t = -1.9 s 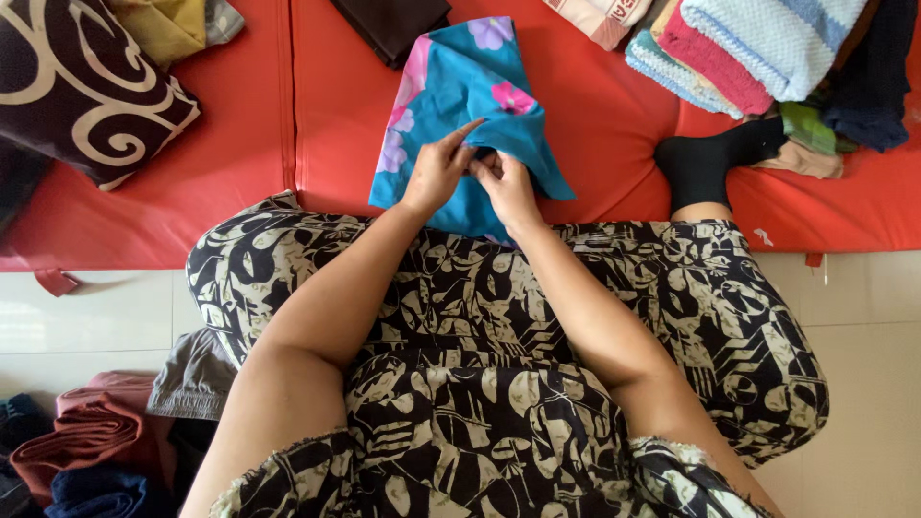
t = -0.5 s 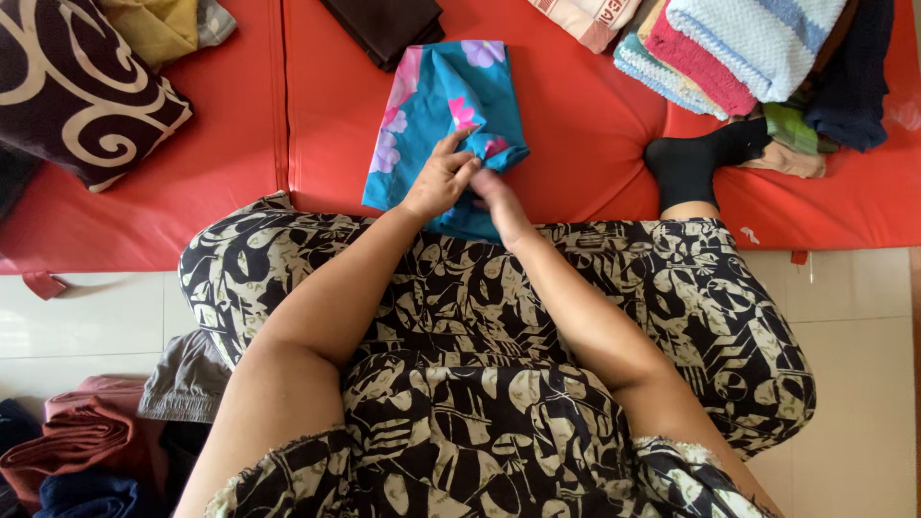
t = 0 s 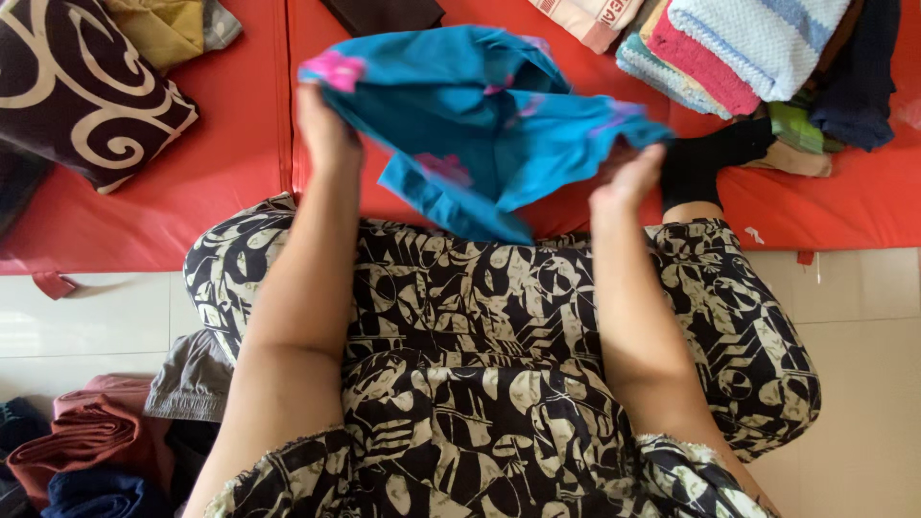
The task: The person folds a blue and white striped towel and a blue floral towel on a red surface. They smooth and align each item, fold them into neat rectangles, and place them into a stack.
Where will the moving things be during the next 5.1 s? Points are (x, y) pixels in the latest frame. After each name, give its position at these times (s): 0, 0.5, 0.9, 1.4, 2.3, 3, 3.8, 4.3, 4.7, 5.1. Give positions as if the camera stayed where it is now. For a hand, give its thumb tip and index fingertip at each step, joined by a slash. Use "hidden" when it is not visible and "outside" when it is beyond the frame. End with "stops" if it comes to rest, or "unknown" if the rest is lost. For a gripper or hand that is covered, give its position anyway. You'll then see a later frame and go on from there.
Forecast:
blue floral cloth: (482, 122) (474, 128) (468, 106) (481, 122) (478, 140) (483, 147) (474, 137) (463, 138) (456, 141) (449, 142)
left hand: (308, 75)/(331, 61) (403, 130)/(352, 141) (327, 115)/(305, 83) (388, 145)/(344, 99) (397, 183)/(374, 182) (508, 126)/(519, 97) (516, 156)/(526, 112) (360, 160)/(310, 103) (264, 133)/(246, 122) (399, 195)/(394, 158)
right hand: (658, 134)/(633, 128) (536, 153)/(552, 187) (604, 148)/(607, 149) (657, 152)/(677, 141) (559, 187)/(563, 194) (640, 98)/(664, 98) (550, 144)/(577, 102) (449, 221)/(445, 182) (388, 240)/(380, 180) (446, 234)/(437, 214)

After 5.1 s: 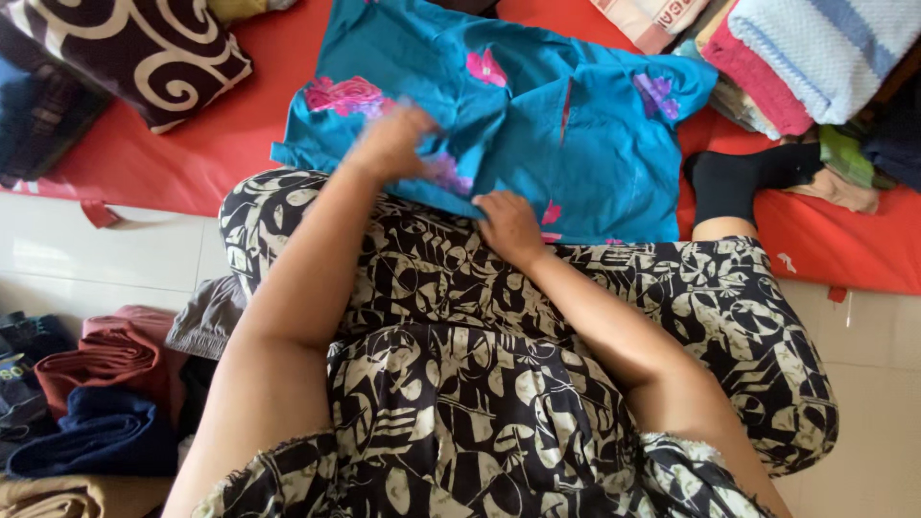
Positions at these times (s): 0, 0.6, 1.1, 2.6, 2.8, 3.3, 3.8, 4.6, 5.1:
blue floral cloth: (497, 127) (498, 126) (503, 113) (497, 116) (498, 113) (492, 114) (494, 106) (495, 99) (496, 110)
left hand: (440, 174)/(439, 137) (397, 168)/(417, 162) (383, 99)/(379, 101) (538, 227)/(538, 202) (541, 238)/(543, 221) (553, 251)/(547, 236) (537, 249)/(534, 225) (538, 252)/(535, 217) (433, 120)/(411, 93)
right hand: (480, 219)/(474, 199) (572, 236)/(573, 200) (656, 208)/(673, 199) (557, 147)/(569, 143) (565, 135)/(571, 138) (548, 117)/(556, 130) (573, 48)/(578, 36) (556, 94)/(568, 63) (596, 259)/(605, 237)

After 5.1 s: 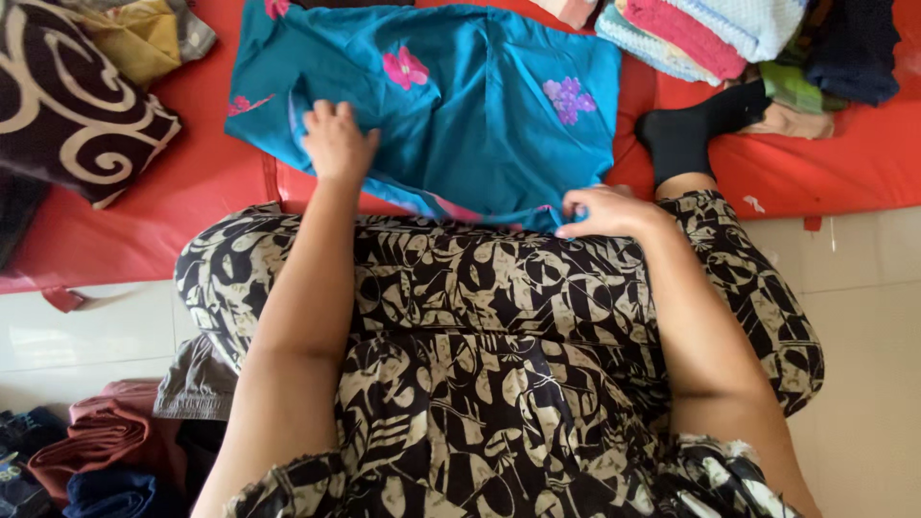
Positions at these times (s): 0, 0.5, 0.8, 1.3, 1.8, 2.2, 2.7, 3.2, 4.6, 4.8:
blue floral cloth: (435, 112) (443, 117) (467, 106) (460, 109) (462, 108) (410, 94) (408, 96) (537, 124) (478, 110) (469, 110)
left hand: (377, 135)/(350, 113) (311, 110)/(299, 106) (443, 129)/(438, 110) (479, 178)/(495, 148) (505, 181)/(493, 161) (301, 81)/(318, 77) (294, 90)/(321, 75) (542, 81)/(574, 66) (389, 175)/(398, 138) (393, 186)/(375, 165)
right hand: (563, 236)/(570, 212) (613, 195)/(610, 182) (545, 163)/(534, 154) (514, 156)/(515, 114) (510, 162)/(509, 151) (521, 148)/(533, 135) (446, 149)/(444, 154) (532, 113)/(522, 98) (616, 111)/(617, 103) (611, 122)/(605, 116)

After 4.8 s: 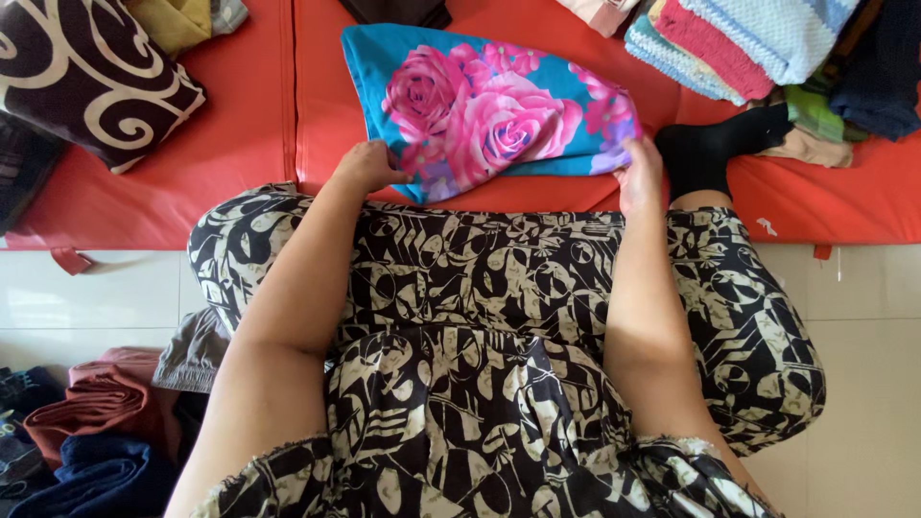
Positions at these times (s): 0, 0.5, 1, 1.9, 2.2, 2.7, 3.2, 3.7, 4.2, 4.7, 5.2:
blue floral cloth: (489, 112) (490, 106) (484, 102) (470, 134) (475, 137) (472, 142) (457, 146) (461, 149) (459, 145) (451, 133) (458, 130)
left hand: (405, 182)/(389, 159) (388, 120)/(388, 124) (325, 64)/(325, 68) (368, 119)/(335, 122) (365, 89)/(356, 88) (370, 119)/(333, 100) (366, 130)/(337, 97) (367, 135)/(338, 96) (338, 112)/(329, 83) (338, 107)/(320, 71) (352, 105)/(331, 88)
right hand: (631, 136)/(624, 130) (627, 143)/(630, 139) (620, 137)/(632, 105) (584, 132)/(596, 151) (591, 126)/(602, 122) (593, 125)/(590, 126) (557, 138)/(561, 142) (599, 73)/(586, 76) (503, 135)/(525, 127) (500, 90)/(500, 75) (498, 81)/(515, 77)

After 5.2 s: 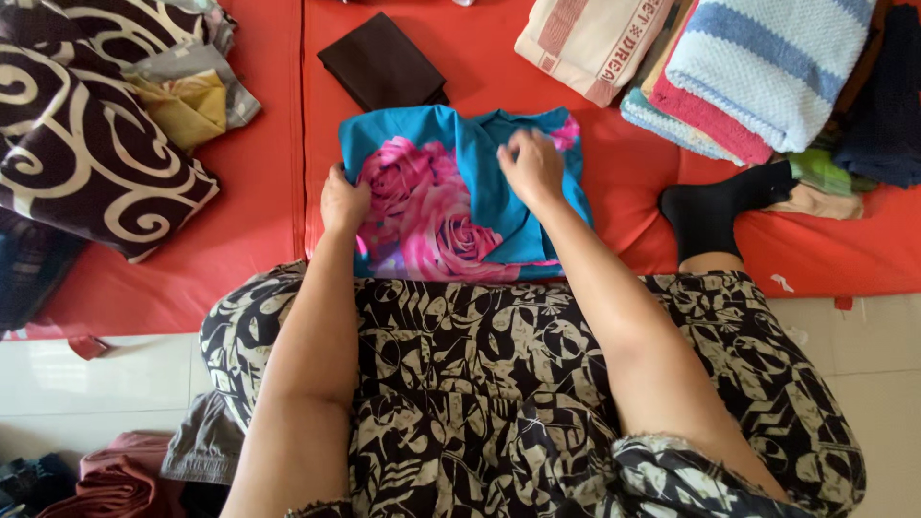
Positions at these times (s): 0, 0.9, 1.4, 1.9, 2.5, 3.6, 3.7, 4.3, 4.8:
blue floral cloth: (463, 197) (461, 193) (456, 197) (481, 209) (479, 211) (481, 207) (484, 203) (484, 191) (483, 192)
left hand: (362, 180)/(342, 167) (350, 167)/(339, 167) (358, 172)/(330, 159) (372, 193)/(352, 162) (397, 190)/(374, 135) (383, 183)/(334, 150) (383, 190)/(341, 160) (379, 193)/(350, 152) (491, 292)/(495, 261)
right hand: (499, 152)/(514, 147) (563, 154)/(589, 151) (563, 215)/(576, 215) (583, 239)/(600, 218) (574, 159)/(597, 145) (538, 178)/(551, 148) (516, 193)/(531, 158) (497, 222)/(502, 189) (517, 223)/(522, 192)

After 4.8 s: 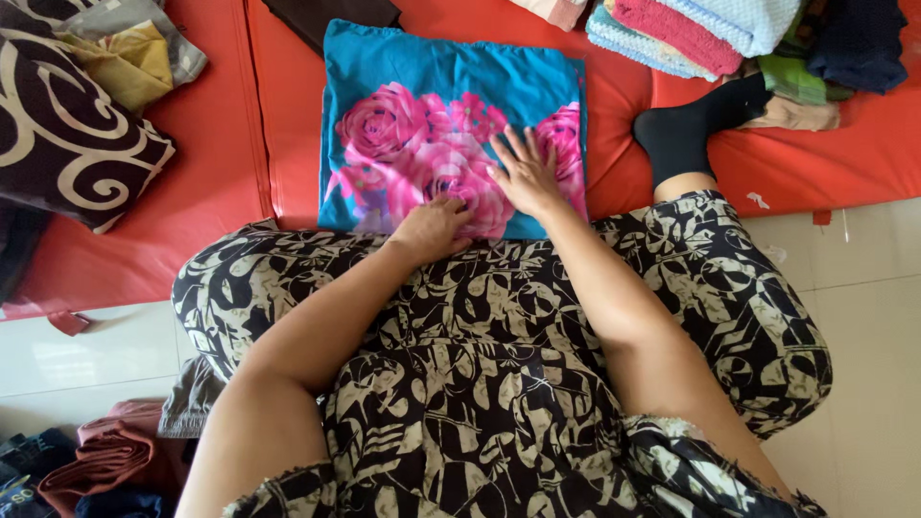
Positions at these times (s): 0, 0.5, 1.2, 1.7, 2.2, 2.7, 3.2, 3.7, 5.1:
blue floral cloth: (453, 140) (453, 136) (451, 146) (446, 142) (452, 142) (459, 140) (470, 161) (450, 160) (412, 145)
left hand: (469, 242)/(472, 211) (344, 173)/(314, 166) (382, 176)/(392, 138) (394, 173)/(352, 136) (341, 149)/(325, 157) (360, 130)/(346, 103) (434, 105)/(423, 66) (380, 113)/(356, 69) (389, 117)/(399, 110)
right hand: (491, 170)/(494, 138) (456, 198)/(458, 156) (451, 216)/(457, 165) (511, 166)/(533, 130) (497, 162)/(506, 129) (427, 127)/(435, 87) (461, 116)/(470, 72) (522, 123)/(554, 89) (447, 160)/(454, 104)

